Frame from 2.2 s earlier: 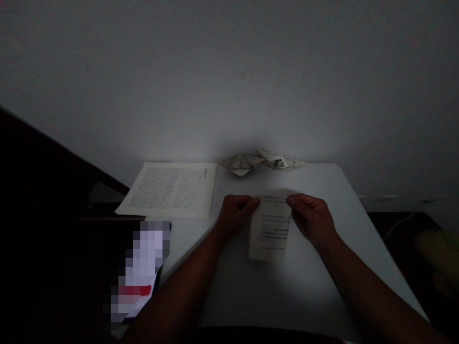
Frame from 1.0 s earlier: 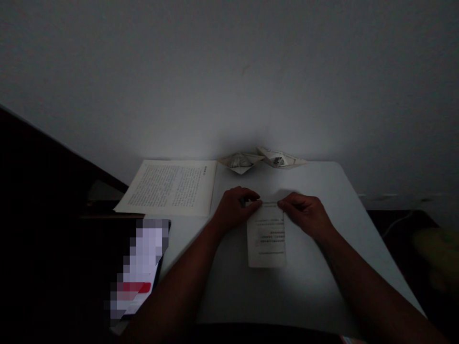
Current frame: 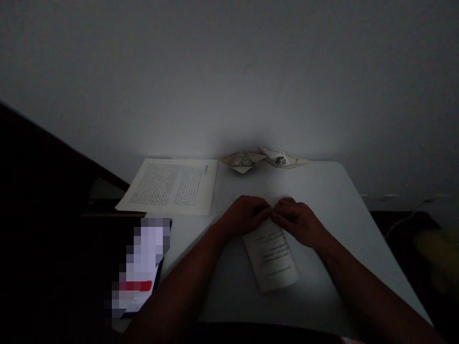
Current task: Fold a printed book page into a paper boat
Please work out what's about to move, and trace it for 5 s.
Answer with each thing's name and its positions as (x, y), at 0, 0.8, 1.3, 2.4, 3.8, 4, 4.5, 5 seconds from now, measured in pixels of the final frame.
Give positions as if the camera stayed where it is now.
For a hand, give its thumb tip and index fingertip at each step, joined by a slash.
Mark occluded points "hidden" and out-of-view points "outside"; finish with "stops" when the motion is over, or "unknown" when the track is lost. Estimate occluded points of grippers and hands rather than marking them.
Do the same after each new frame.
folded printed book page: (270, 252) (260, 245) (257, 239) (258, 241) (260, 241) (263, 232) (261, 209) (292, 179)
left hand: (270, 212)/(270, 217) (269, 210)/(266, 209) (268, 210)/(267, 205) (268, 210)/(268, 207) (248, 183)/(253, 183) (253, 184)/(256, 186) (259, 193)/(257, 193) (259, 191)/(252, 197)
right hand: (271, 217)/(280, 228) (270, 215)/(271, 213) (268, 218)/(266, 214) (275, 244)/(272, 224) (273, 216)/(274, 211) (280, 209)/(282, 206) (280, 204)/(282, 203) (308, 194)/(309, 188)

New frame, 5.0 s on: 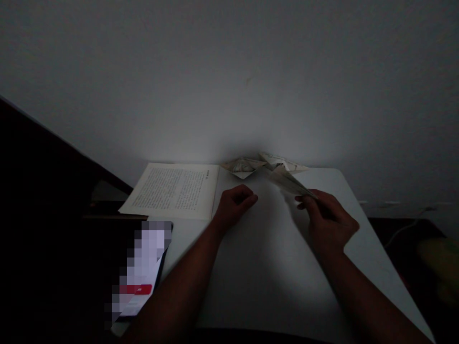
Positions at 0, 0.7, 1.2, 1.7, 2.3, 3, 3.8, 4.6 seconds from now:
folded printed book page: (290, 185) (275, 176) (278, 178) (281, 177) (285, 174) (285, 179) (289, 191) (286, 188)
left hand: (258, 197)/(251, 203) (266, 198)/(267, 215) (268, 200)/(267, 217) (264, 198)/(261, 212) (264, 198)/(266, 201) (277, 210)/(275, 224) (278, 220)/(275, 228) (269, 205)/(268, 215)
right hand: (305, 200)/(306, 195) (281, 205)/(278, 202) (277, 209)/(280, 217) (278, 211)/(280, 208) (283, 208)/(286, 207) (278, 210)/(278, 212) (318, 189)/(323, 189) (293, 202)/(295, 211)

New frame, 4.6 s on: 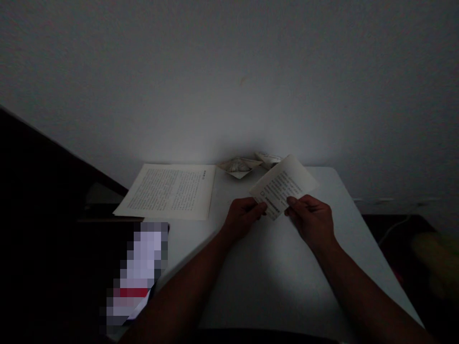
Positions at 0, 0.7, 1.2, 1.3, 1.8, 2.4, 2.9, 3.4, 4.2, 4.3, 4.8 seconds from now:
folded printed book page: (283, 187) (281, 190) (279, 192) (279, 193) (284, 190) (288, 193) (275, 192) (277, 185) (269, 188) (269, 191) (268, 200)
left hand: (266, 204)/(265, 214) (256, 196)/(257, 210) (247, 190)/(248, 207) (249, 192)/(249, 209) (265, 204)/(260, 209) (277, 218)/(267, 208) (270, 207)/(270, 201) (267, 207)/(268, 202) (254, 196)/(252, 197) (252, 196)/(251, 194) (255, 202)/(251, 204)
right hand: (289, 201)/(292, 210) (288, 203)/(292, 212) (288, 204)/(290, 210) (289, 203)/(289, 205) (287, 203)/(287, 198) (286, 209)/(295, 187) (271, 229)/(287, 182) (285, 203)/(285, 188) (276, 212)/(273, 203) (271, 221)/(286, 185) (272, 221)/(275, 216)

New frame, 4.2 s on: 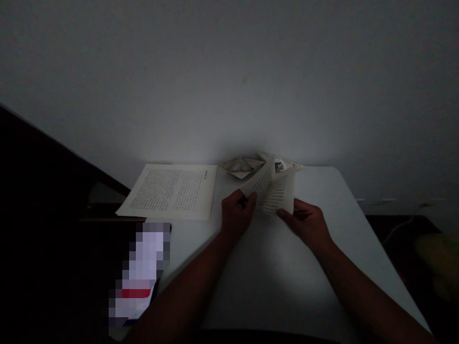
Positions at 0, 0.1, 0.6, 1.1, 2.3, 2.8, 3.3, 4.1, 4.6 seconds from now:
folded printed book page: (271, 188) (271, 191) (270, 200) (270, 206) (267, 205) (269, 206) (271, 205) (280, 198) (285, 200)
left hand: (256, 196)/(254, 198) (254, 196)/(253, 194) (257, 202)/(253, 204) (253, 209)/(245, 210) (245, 212)/(249, 208) (246, 214)/(252, 208) (247, 213)/(253, 207) (292, 241)/(285, 212) (291, 240)/(282, 212)
right hand: (279, 212)/(275, 203) (273, 221)/(288, 185) (275, 221)/(277, 216) (261, 243)/(254, 227) (271, 225)/(272, 231) (275, 218)/(274, 224) (275, 210)/(279, 219) (286, 204)/(288, 214) (288, 205)/(291, 214)

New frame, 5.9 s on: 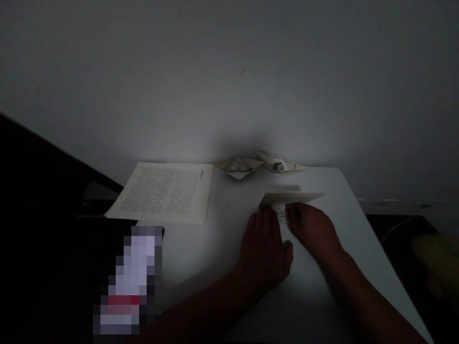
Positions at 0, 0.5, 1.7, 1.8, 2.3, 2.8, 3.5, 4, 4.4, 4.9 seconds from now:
left hand: (290, 246)/(277, 214) (290, 246)/(277, 213) (279, 237)/(268, 209) (279, 237)/(268, 209) (279, 238)/(266, 207) (280, 238)/(266, 208) (284, 242)/(273, 212) (284, 243)/(271, 211) (284, 243)/(271, 211) (282, 239)/(270, 213)

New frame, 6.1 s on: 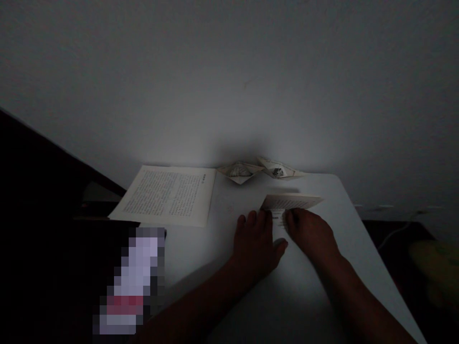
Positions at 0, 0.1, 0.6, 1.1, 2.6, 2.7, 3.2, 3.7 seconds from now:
folded printed book page: (285, 208) (285, 209) (286, 210) (286, 210) (290, 217) (290, 218) (290, 219) (298, 224)
left hand: (285, 242)/(272, 214) (285, 242)/(271, 214) (286, 247)/(277, 219) (290, 259)/(288, 227) (265, 223)/(263, 216) (261, 219)/(256, 210) (260, 213)/(261, 211) (263, 219)/(268, 212)
right hand: (288, 213)/(290, 223) (287, 214)/(290, 222) (289, 214)/(292, 224) (282, 217)/(296, 231) (303, 212)/(304, 209) (304, 213)/(306, 209) (303, 216)/(304, 208) (308, 222)/(306, 214)

